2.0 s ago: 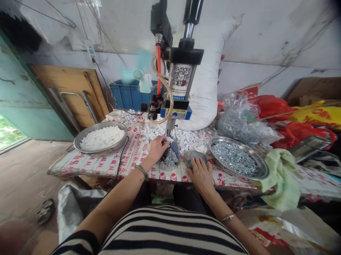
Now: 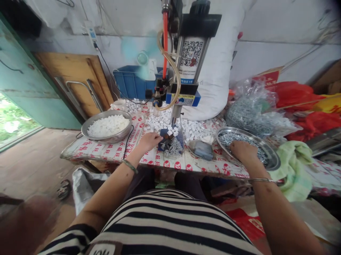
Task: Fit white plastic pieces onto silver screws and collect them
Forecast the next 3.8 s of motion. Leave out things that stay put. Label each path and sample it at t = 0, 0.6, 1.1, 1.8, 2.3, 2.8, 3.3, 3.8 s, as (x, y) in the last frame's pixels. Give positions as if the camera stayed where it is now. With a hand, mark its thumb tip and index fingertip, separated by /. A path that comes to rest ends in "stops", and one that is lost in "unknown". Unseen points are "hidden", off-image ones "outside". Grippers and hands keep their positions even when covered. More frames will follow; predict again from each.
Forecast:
silver screw: hidden hidden (173, 139) (181, 157) (181, 156) (172, 143) (169, 143) hidden
white plastic piece: hidden hidden hidden hidden (150, 127) (169, 144) (168, 144) (169, 130)
left hand: (161, 140)/(161, 143) (169, 140)/(168, 139) (174, 144)/(172, 138) (148, 128)/(149, 127) (150, 131)/(151, 127) (168, 144)/(167, 140) (170, 145)/(171, 141) (168, 136)/(166, 133)
right hand: (232, 145)/(232, 147) (233, 141)/(230, 140) (175, 141)/(174, 140) (183, 155)/(182, 156) (184, 154)/(183, 155) (174, 143)/(172, 142) (173, 147)/(169, 142) (182, 136)/(179, 133)

